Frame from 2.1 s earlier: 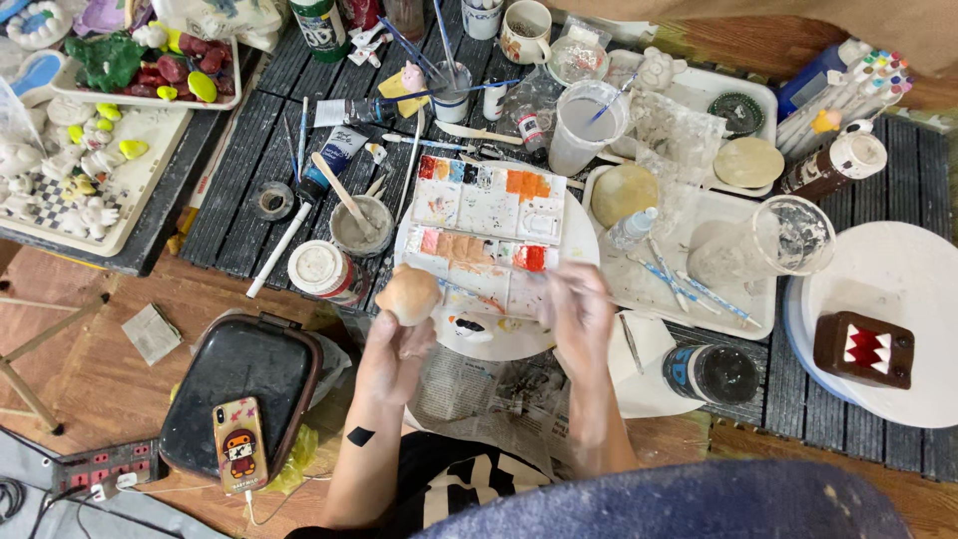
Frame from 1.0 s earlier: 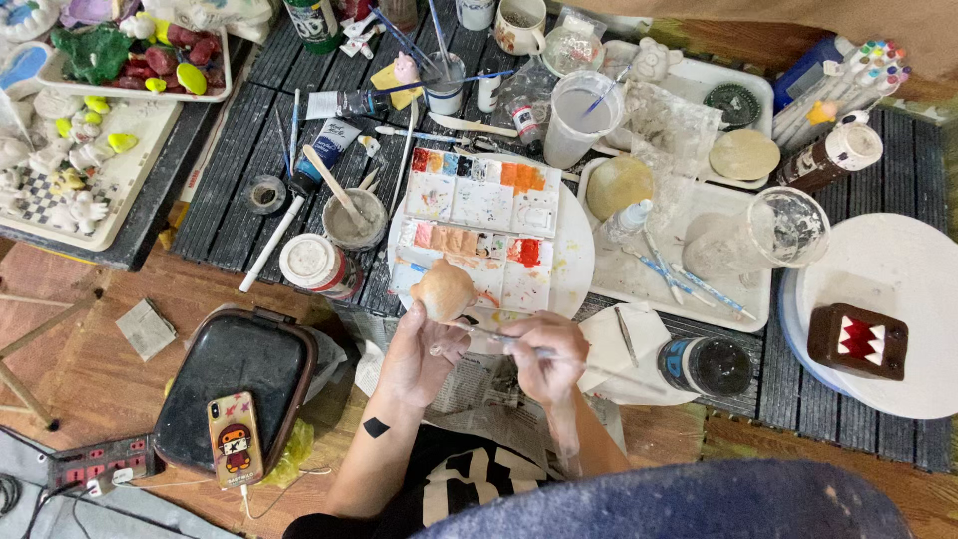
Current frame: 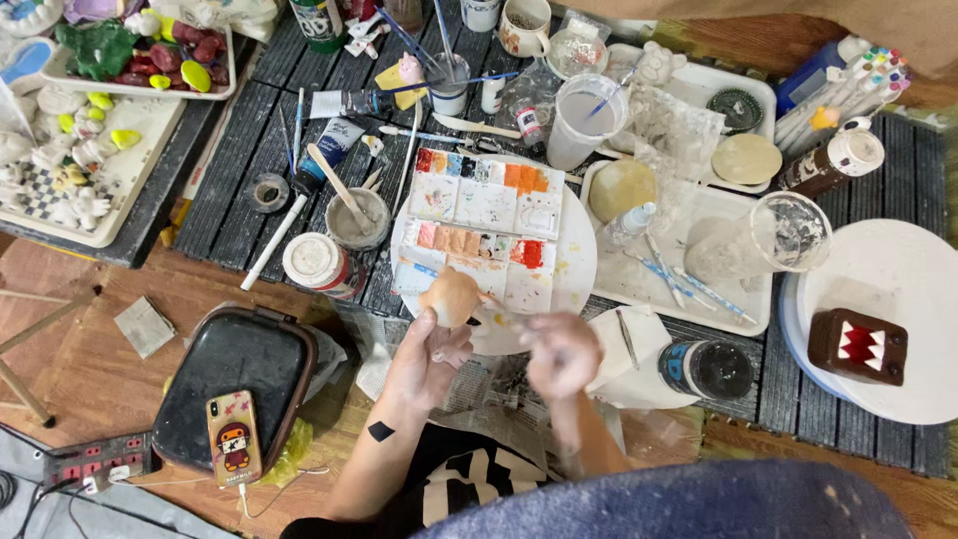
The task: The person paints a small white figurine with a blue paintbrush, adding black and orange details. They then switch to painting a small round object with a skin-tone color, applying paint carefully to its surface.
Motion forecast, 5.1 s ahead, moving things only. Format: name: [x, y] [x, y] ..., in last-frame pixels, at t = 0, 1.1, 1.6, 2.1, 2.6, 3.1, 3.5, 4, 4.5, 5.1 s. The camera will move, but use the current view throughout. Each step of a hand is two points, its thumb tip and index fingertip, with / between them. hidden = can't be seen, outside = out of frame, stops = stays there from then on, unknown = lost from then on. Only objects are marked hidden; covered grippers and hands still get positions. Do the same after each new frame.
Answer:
round skin-tone figurine: [451, 295] [451, 291] [453, 289] [441, 289] [435, 284] [437, 286] [435, 289] [443, 287] [442, 284] [429, 287]
long pale-handled paintbrush: [554, 341] [561, 383] [536, 407] [557, 379] [534, 407] [573, 360] [535, 399] [546, 357] [559, 377] [542, 374]
left hand: [427, 312]/[456, 291] [427, 311]/[453, 294] [430, 306]/[456, 293] [419, 307]/[449, 293] [415, 304]/[442, 296] [406, 300]/[450, 286] [406, 296]/[449, 282] [418, 310]/[455, 297] [417, 294]/[458, 284] [410, 298]/[444, 283]
right hand: [543, 330]/[553, 330] [525, 352]/[534, 362] [510, 371]/[518, 378] [527, 353]/[525, 354] [501, 365]/[506, 356] [544, 335]/[548, 331] [503, 357]/[504, 364] [525, 349]/[523, 344] [523, 340]/[521, 337] [511, 341]/[506, 341]

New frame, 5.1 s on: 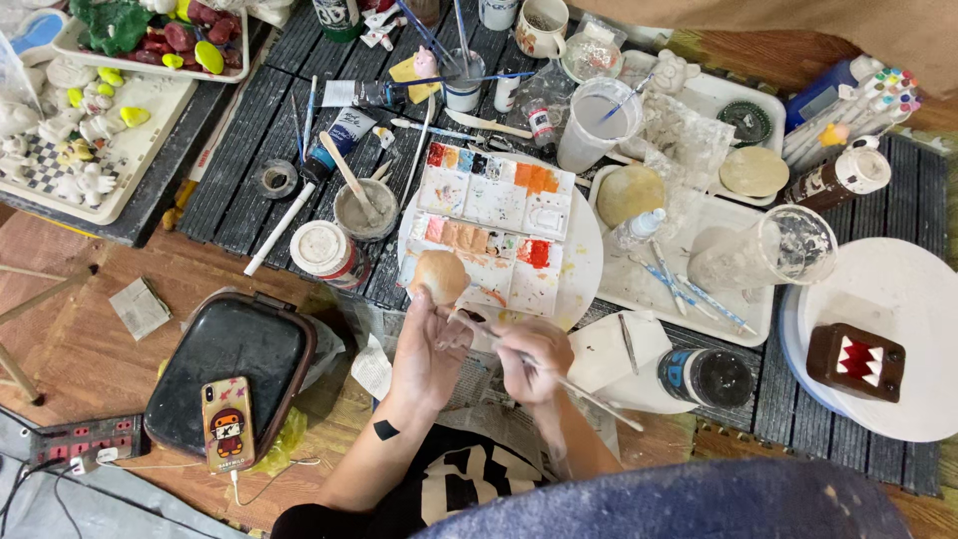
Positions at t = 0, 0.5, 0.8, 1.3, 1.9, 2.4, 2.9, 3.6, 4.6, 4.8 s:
round skin-tone figurine: [439, 277] [432, 279] [423, 281] [396, 291] [405, 293] [428, 301] [428, 293] [424, 290] [438, 295] [435, 295]
long pale-handled paintbrush: [546, 371] [566, 337] [550, 306] [529, 270] [532, 270] [574, 311] [549, 375] [527, 389] [558, 376] [555, 388]
left hand: [419, 288]/[453, 274] [408, 289]/[444, 274] [394, 291]/[432, 276] [405, 315]/[392, 291] [409, 319]/[401, 292] [433, 330]/[416, 299] [422, 318]/[423, 293] [413, 308]/[428, 276] [442, 323]/[427, 292] [442, 322]/[426, 292]
right hand: [517, 337]/[513, 336] [537, 321]/[532, 314] [551, 297]/[548, 293] [495, 253]/[497, 245] [501, 258]/[502, 250] [514, 304]/[512, 299] [495, 356]/[503, 348] [484, 358]/[489, 359] [500, 336]/[509, 331] [493, 349]/[497, 344]

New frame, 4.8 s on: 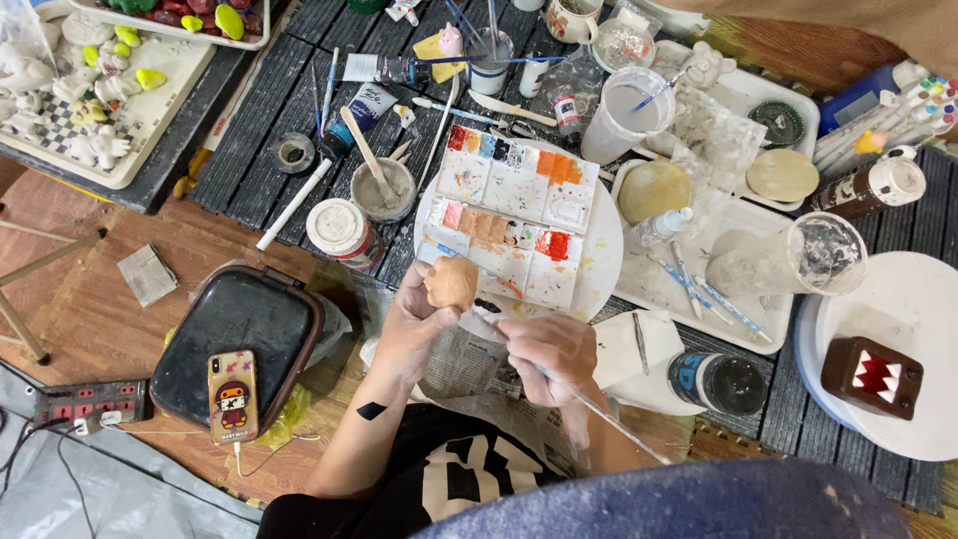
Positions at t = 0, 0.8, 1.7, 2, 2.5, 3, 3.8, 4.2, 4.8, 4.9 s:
round skin-tone figurine: [451, 283] [446, 285] [455, 290] [454, 294] [462, 298] [476, 307] [482, 310] [482, 314] [484, 332] [485, 330]
long pale-handled paintbrush: [572, 388] [573, 392] [607, 357] [624, 346] [638, 344] [620, 367] [618, 363] [617, 360] [607, 298] [586, 312]
left hand: [457, 312]/[441, 279] [442, 313]/[443, 270] [415, 294]/[474, 295] [416, 307]/[475, 298] [483, 328]/[437, 272] [479, 323]/[438, 283] [461, 315]/[458, 321] [460, 318]/[462, 321] [463, 343]/[470, 352] [463, 342]/[469, 350]
right hand: [509, 343]/[515, 339] [520, 353]/[523, 352] [555, 327]/[554, 324] [573, 316]/[573, 308] [595, 329]/[588, 320] [562, 330]/[558, 327] [564, 332]/[560, 328] [562, 332]/[556, 332] [588, 293]/[575, 297] [592, 306]/[576, 308]

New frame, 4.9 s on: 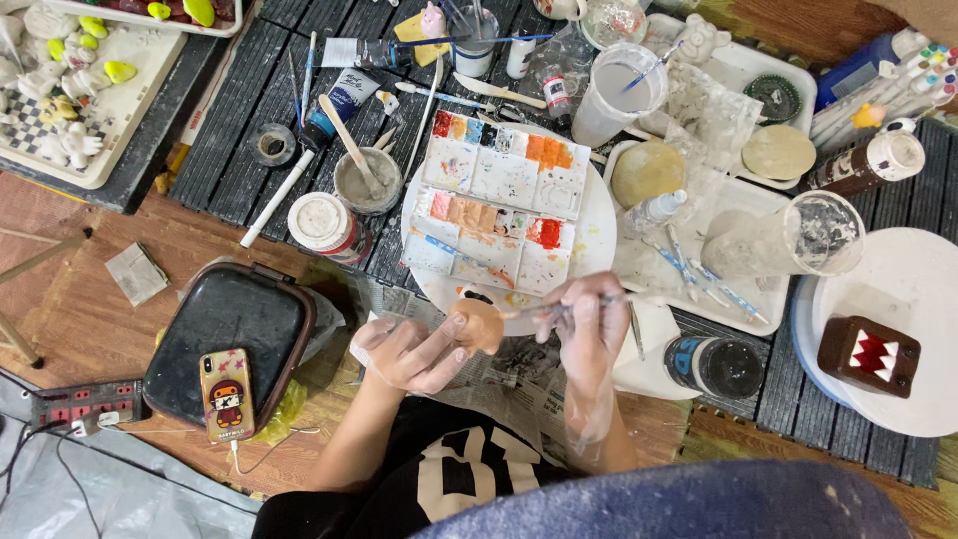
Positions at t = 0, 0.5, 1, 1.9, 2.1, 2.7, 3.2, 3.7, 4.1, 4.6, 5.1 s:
round skin-tone figurine: [477, 325] [475, 322] [480, 304] [468, 294] [473, 292] [474, 289] [473, 288] [471, 286] [467, 284] [460, 280] [443, 305]
long pale-handled paintbrush: [581, 304] [617, 336] [627, 343] [608, 382] [612, 358] [611, 368] [619, 361] [626, 318] [605, 312] [602, 356] [603, 316]
left hand: [456, 337]/[461, 347] [449, 334]/[457, 343] [486, 324]/[436, 274] [484, 319]/[428, 261] [489, 319]/[430, 261] [489, 313]/[430, 257] [481, 313]/[436, 263] [485, 313]/[434, 263] [484, 315]/[434, 261] [480, 310]/[433, 261] [419, 333]/[452, 281]
right hand: [587, 297]/[571, 299] [571, 319]/[560, 319] [576, 323]/[575, 312] [555, 350]/[552, 350] [556, 328]/[551, 327] [553, 325]/[550, 326] [562, 323]/[554, 329] [580, 302]/[566, 294] [557, 304]/[546, 299] [548, 318]/[543, 316] [595, 317]/[588, 307]

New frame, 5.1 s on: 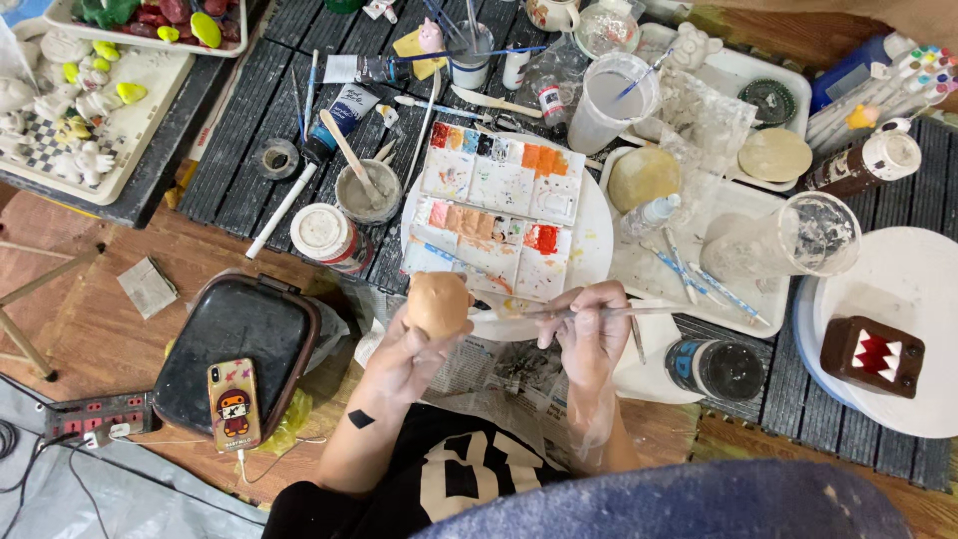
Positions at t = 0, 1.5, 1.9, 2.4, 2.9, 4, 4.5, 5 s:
round skin-tone figurine: [437, 304] [456, 286] [460, 290] [458, 289] [451, 286] [426, 272] stops
long pale-handled paintbrush: [596, 311] [607, 326] [617, 335] [605, 327] [597, 340] [560, 326] [554, 326] [581, 319]
left hand: [413, 332]/[447, 281] [452, 317]/[465, 267] [457, 323]/[464, 271] [457, 323]/[463, 268] [449, 317]/[454, 266] [393, 290]/[454, 278] [386, 274]/[453, 272] [391, 272]/[457, 272]
right hand: [588, 312]/[581, 303] [556, 311]/[552, 306] [567, 314]/[561, 310] [562, 312]/[555, 300] [543, 312]/[531, 316] [519, 311]/[510, 307] [505, 302]/[502, 300] [525, 297]/[520, 292]

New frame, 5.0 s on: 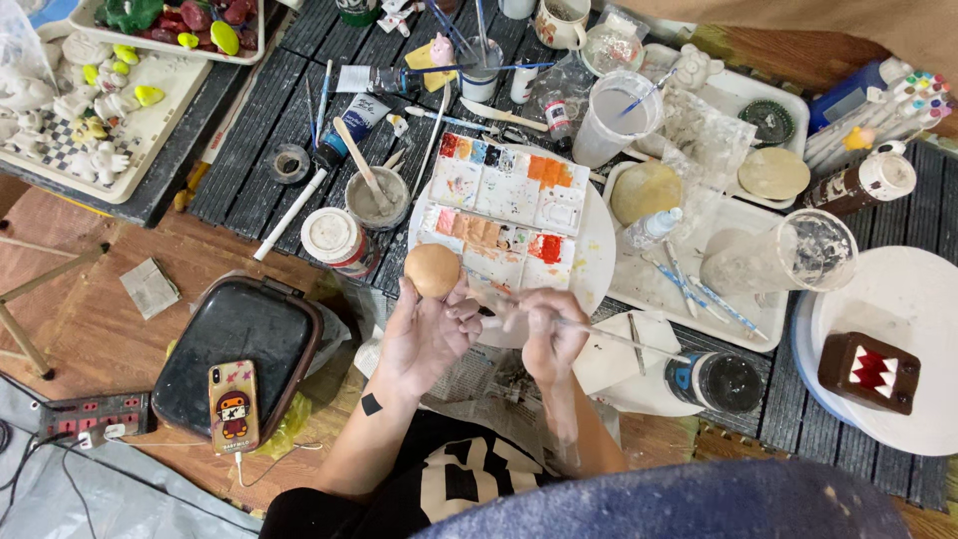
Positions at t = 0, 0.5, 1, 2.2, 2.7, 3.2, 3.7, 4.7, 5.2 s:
round skin-tone figurine: [433, 269] [442, 269] [443, 279] [459, 294] [485, 315] [584, 311] [570, 308] [529, 320] [516, 312]
long pale-handled paintbrush: [581, 326] [541, 338] [615, 327] [618, 312] [618, 320] [635, 346] [622, 346] [630, 343] [616, 337]
white paint palette: [501, 219] [501, 219] [501, 219] [501, 219] [504, 217] [513, 206] [517, 206] [521, 206] [520, 213]
light blue patterned paintbrush: [459, 259] [459, 259] [459, 259] [459, 259] [476, 263] [476, 229] [476, 217] stops
small white and black figurine: [485, 313] [485, 313] [485, 313] [485, 313] [465, 291] [449, 273] [443, 259] [443, 257] [439, 252]
left hand: [399, 275]/[462, 278] [417, 287]/[464, 274] [450, 297]/[422, 262] [444, 302]/[447, 284] [495, 329]/[472, 294] [582, 329]/[575, 286] [573, 326]/[561, 283] [537, 351]/[532, 300] [483, 314]/[527, 307]
right hand: [527, 304]/[522, 299] [512, 313]/[506, 314] [589, 316]/[581, 304] [615, 302]/[593, 300] [619, 282]/[611, 278] [633, 311]/[622, 302] [617, 317]/[607, 310] [624, 322]/[613, 318] [606, 323]/[601, 319]

